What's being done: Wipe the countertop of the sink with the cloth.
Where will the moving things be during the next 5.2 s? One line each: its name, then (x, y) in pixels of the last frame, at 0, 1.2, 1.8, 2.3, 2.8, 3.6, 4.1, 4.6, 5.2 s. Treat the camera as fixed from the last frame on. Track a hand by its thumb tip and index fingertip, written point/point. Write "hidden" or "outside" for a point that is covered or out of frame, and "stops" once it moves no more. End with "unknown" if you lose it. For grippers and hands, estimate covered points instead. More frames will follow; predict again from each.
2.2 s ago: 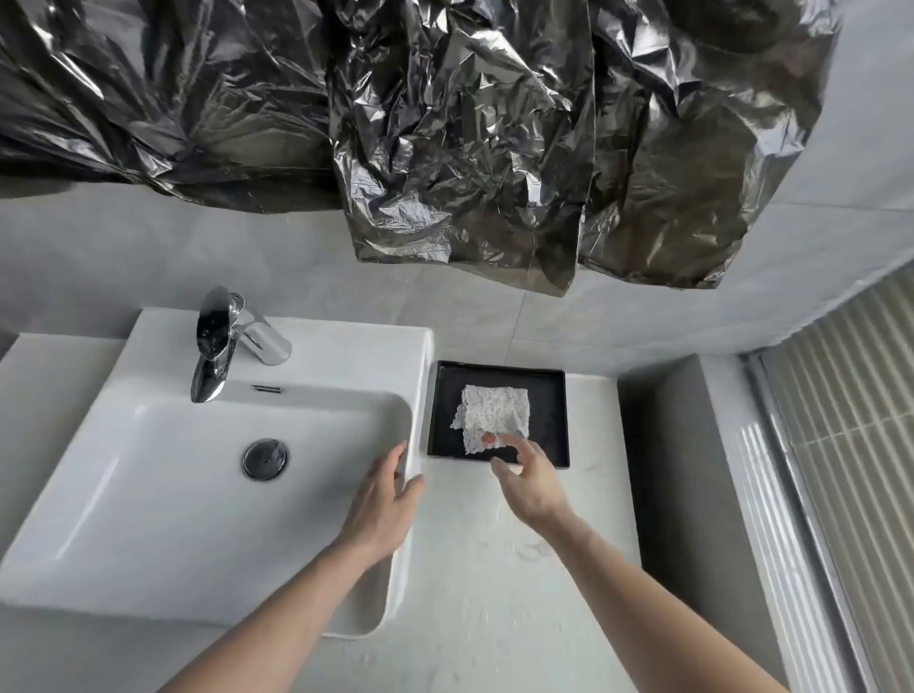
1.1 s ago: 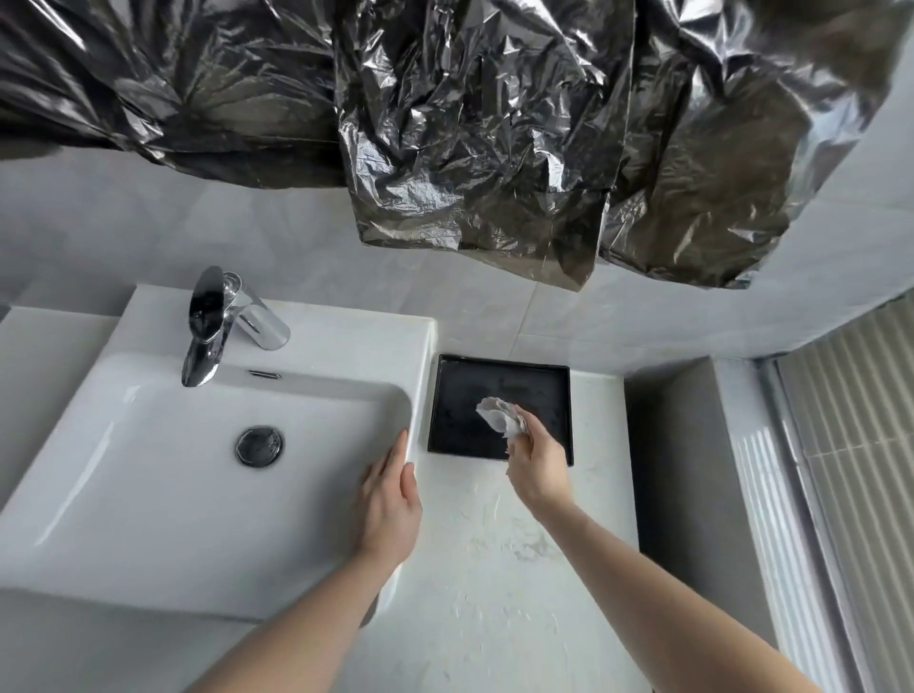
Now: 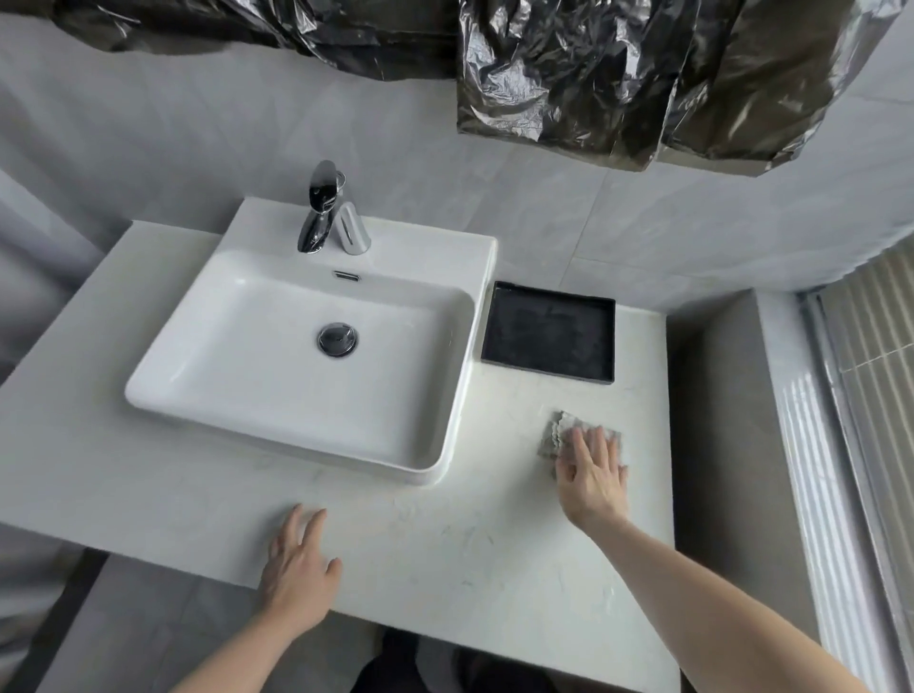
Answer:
small light gray cloth: (578, 437) (560, 429) (490, 407) (601, 422) (473, 393) (513, 418) (621, 455) (462, 474) (626, 506)
left hand: (334, 559)/(318, 512) (339, 521)/(310, 488) stops
right hand: (564, 457)/(574, 430) (557, 426)/(596, 400) (471, 406)/(480, 374) (607, 428)/(623, 408) (496, 417)/(470, 386) (530, 432)/(511, 412) (629, 474)/(633, 447) (464, 495)/(458, 459) (635, 526)/(616, 502)

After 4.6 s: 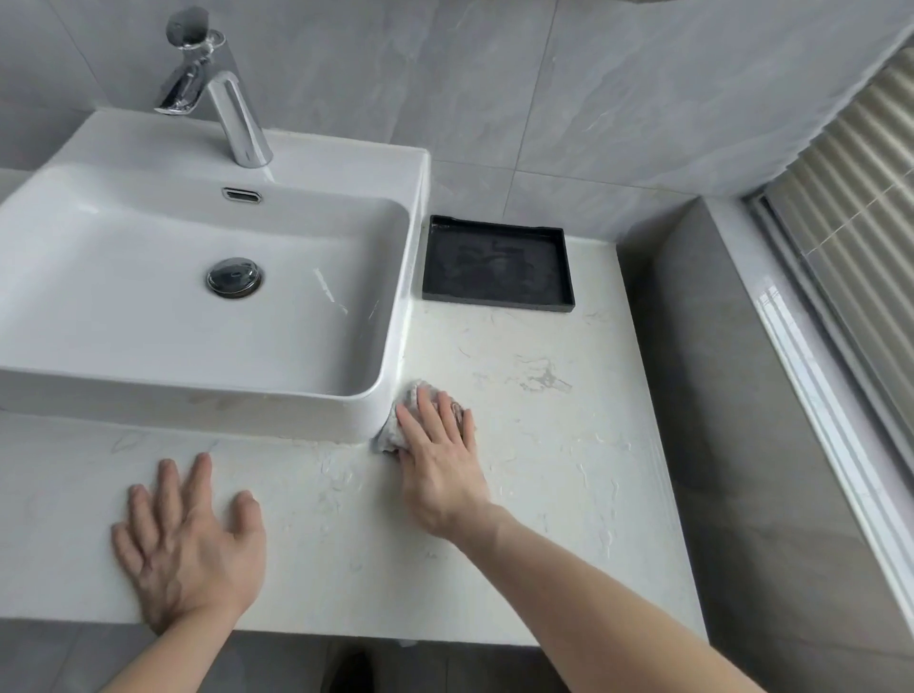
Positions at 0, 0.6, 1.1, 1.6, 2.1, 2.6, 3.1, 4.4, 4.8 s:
small light gray cloth: (411, 417) (618, 416) (465, 435) (597, 436) (483, 480) (576, 494) (563, 525) (631, 547) (493, 591)
right hand: (416, 447)/(405, 405) (627, 445)/(603, 418) (478, 469)/(472, 420) (620, 463)/(604, 419) (510, 526)/(490, 465) (607, 547)/(577, 483) (573, 570)/(577, 507) (640, 592)/(628, 527) (521, 642)/(496, 567)

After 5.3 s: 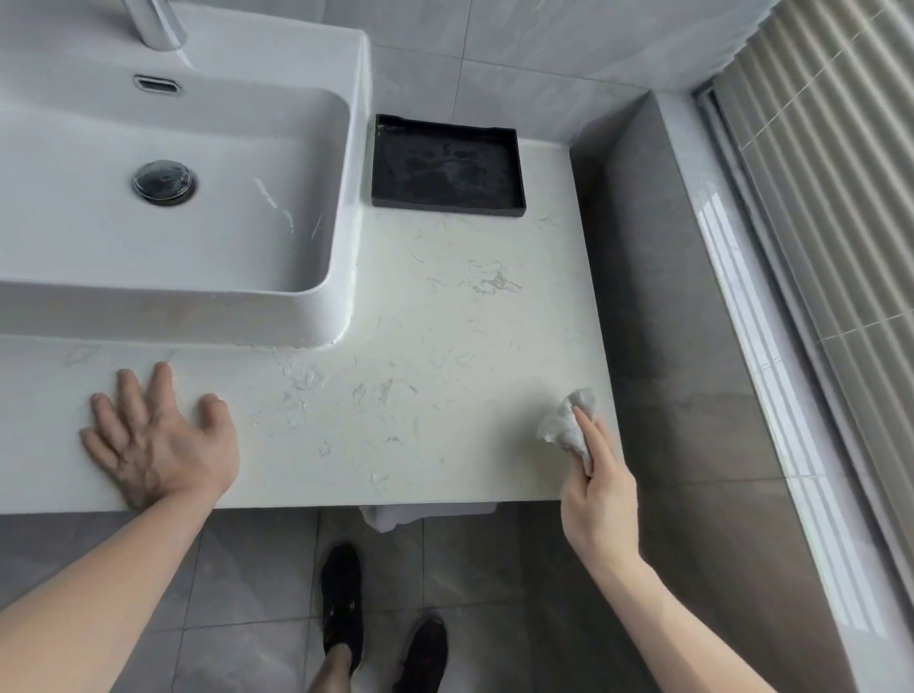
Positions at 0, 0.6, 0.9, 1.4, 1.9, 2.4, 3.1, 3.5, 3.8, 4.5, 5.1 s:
small light gray cloth: (568, 423) (498, 380) (480, 433) (571, 374) (437, 356) (419, 429) (334, 422) (423, 438) (436, 351) (650, 380) (478, 361)
right hand: (581, 457)/(575, 409) (489, 392)/(507, 354) (471, 457)/(478, 403) (575, 387)/(581, 356) (424, 369)/(427, 329) (422, 432)/(406, 405) (341, 437)/(332, 398) (435, 441)/(414, 409) (444, 371)/(441, 341) (651, 391)/(634, 385) (456, 384)/(450, 347)

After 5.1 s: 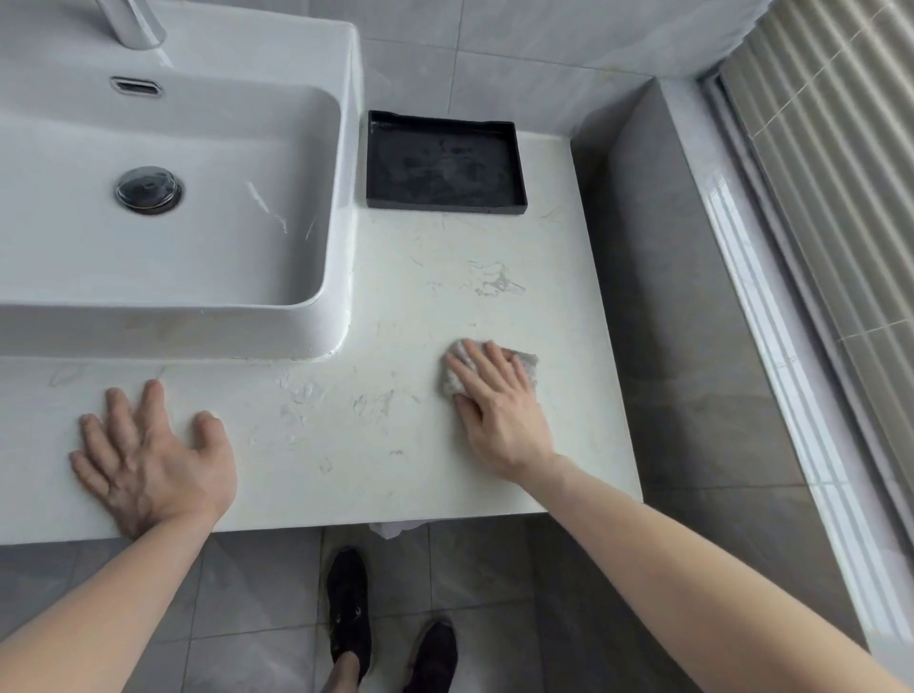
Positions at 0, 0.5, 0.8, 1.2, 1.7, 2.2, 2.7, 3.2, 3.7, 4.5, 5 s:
small light gray cloth: (483, 367) (583, 306) (412, 336) (566, 303) (385, 308) (561, 321) (437, 417) (378, 365) (239, 468) (352, 439) (205, 433)
left hand: (199, 421)/(149, 392) (200, 421)/(151, 391) (200, 420)/(150, 391) (199, 422)/(149, 391) (200, 420)/(148, 389) (200, 419)/(149, 389) (201, 421)/(148, 390) (204, 424)/(151, 392) (162, 464)/(165, 407) outside outside
right hand: (460, 392)/(453, 353) (593, 312)/(578, 302) (382, 366)/(364, 341) (578, 310)/(557, 306) (366, 327)/(351, 301) (571, 332)/(570, 305) (416, 452)/(407, 401) (397, 378)/(377, 340) (254, 495)/(252, 440) (342, 464)/(369, 413) (259, 474)/(204, 399)

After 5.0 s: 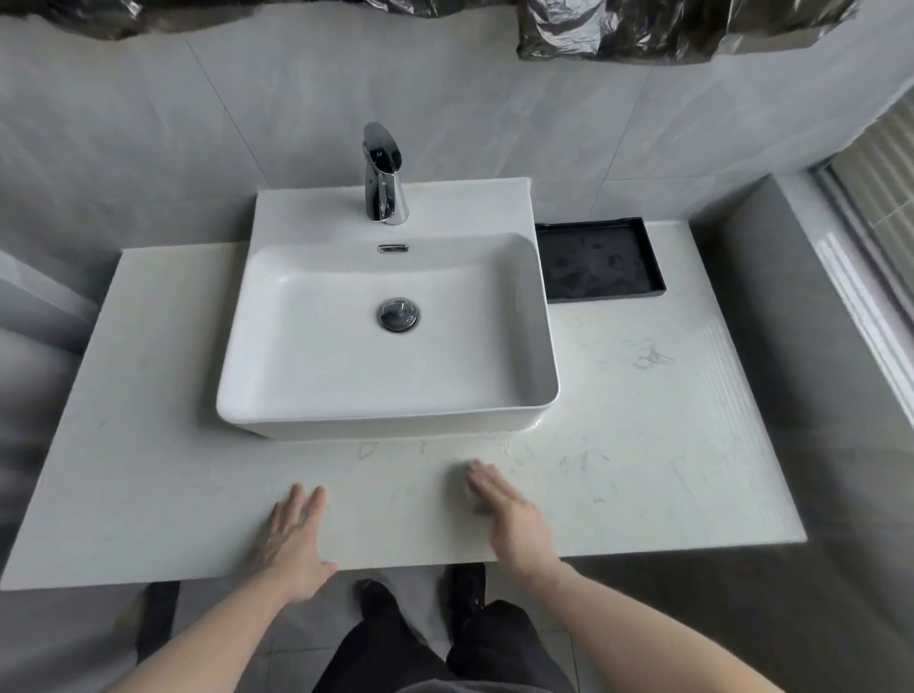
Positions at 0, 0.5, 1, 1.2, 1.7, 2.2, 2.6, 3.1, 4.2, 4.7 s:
small light gray cloth: (476, 492) (542, 457) (322, 516) (388, 486) (354, 506) (247, 512) (410, 506) (227, 521) (108, 517) (269, 502)
left hand: (334, 558)/(313, 483) (312, 558)/(316, 482) (183, 548)/(197, 496) (105, 547)/(100, 495) (72, 545)/(33, 505) (73, 551)/(31, 501) (71, 550)/(31, 500) (68, 553)/(30, 503) (21, 526)/(38, 495) (23, 530)/(37, 496)
right hand: (516, 520)/(472, 467) (536, 488)/(548, 435) (327, 561)/(311, 489) (398, 544)/(396, 474) (341, 560)/(367, 492) (276, 550)/(257, 489) (406, 555)/(426, 500) (259, 560)/(242, 494) (92, 537)/(115, 496) (262, 512)/(287, 484)

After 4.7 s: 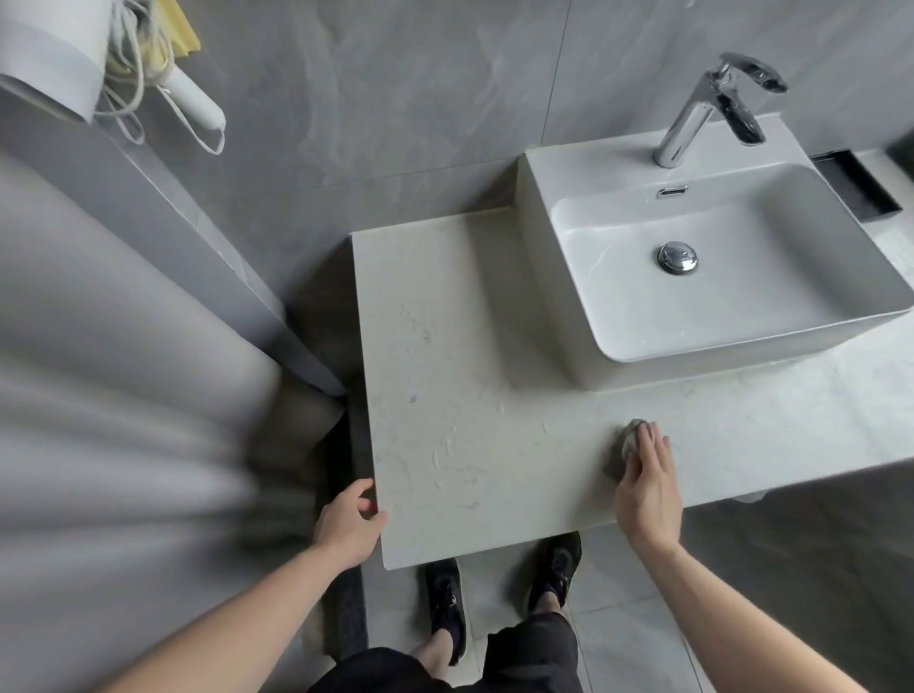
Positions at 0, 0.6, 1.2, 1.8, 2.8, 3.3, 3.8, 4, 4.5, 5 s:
small light gray cloth: (630, 446) (404, 490) (465, 367) (460, 515) (556, 461) (408, 488) (636, 458) (587, 448) (507, 480) (659, 441)
left hand: (384, 509)/(370, 479) (365, 543)/(370, 508) (371, 546)/(371, 510) (372, 558)/(374, 516) (367, 569)/(377, 535) (365, 571)/(377, 537) (396, 524)/(377, 493) (396, 523)/(376, 494) (393, 524)/(380, 496) (401, 526)/(383, 501)
right hand: (634, 455)/(639, 427) (421, 523)/(395, 481) (480, 405)/(463, 363) (503, 553)/(444, 513) (585, 516)/(561, 453) (437, 533)/(407, 476) (652, 508)/(637, 447) (608, 504)/(586, 446) (537, 536)/(515, 472) (693, 492)/(661, 433)

